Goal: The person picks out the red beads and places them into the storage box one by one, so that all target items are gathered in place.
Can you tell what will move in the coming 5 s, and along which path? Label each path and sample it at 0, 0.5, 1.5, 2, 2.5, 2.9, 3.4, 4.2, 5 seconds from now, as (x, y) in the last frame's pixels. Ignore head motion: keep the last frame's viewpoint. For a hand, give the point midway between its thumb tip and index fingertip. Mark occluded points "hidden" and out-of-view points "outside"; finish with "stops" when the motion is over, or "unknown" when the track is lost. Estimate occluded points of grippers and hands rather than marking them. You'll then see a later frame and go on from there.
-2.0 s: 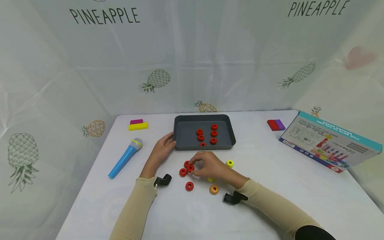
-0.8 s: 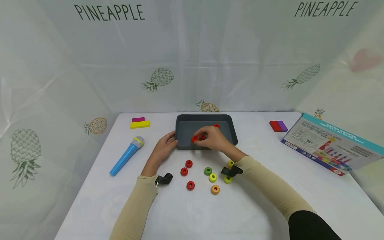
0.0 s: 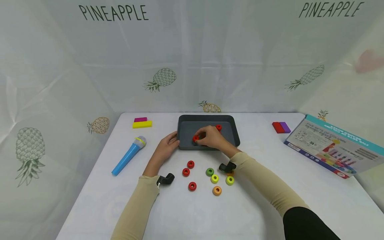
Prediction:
red bead: (192, 186) (192, 186) (192, 186) (192, 186) (192, 186) (192, 187) (193, 186) (193, 177) (195, 149)
right hand: (196, 140) (196, 141) (195, 146) (193, 166) (191, 184) (193, 191) (193, 191) (194, 181) (195, 152)

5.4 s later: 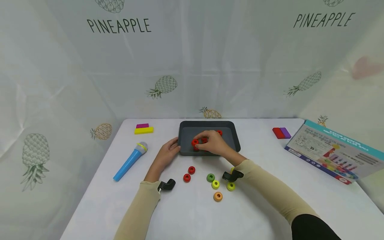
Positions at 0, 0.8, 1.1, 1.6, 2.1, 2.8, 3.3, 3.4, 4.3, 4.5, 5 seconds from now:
right hand: (196, 144) (196, 137) (196, 139) (196, 139) (197, 139) (195, 146) (193, 161) (193, 164) (192, 172) stops

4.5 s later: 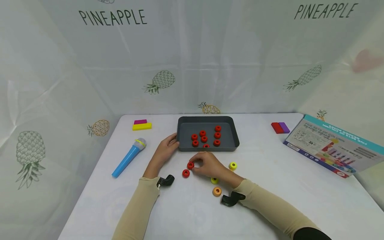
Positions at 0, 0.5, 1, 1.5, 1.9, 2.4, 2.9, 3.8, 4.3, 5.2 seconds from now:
red bead: (190, 165) (191, 162) (194, 150) (200, 137) (205, 130) (208, 126) (208, 126) (207, 130) stops
right hand: (191, 168) (192, 165) (195, 153) (201, 139) (206, 131) (210, 127) (210, 127) (209, 131) (208, 130) (196, 139)

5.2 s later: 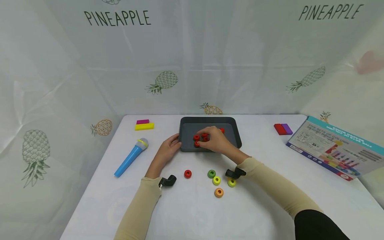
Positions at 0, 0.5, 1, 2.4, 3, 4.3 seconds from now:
red bead: (188, 174) (188, 174) (188, 174) (190, 157) (195, 141) (199, 128)
right hand: (198, 140) (190, 158) (187, 172) (190, 160) (195, 143) (199, 129)

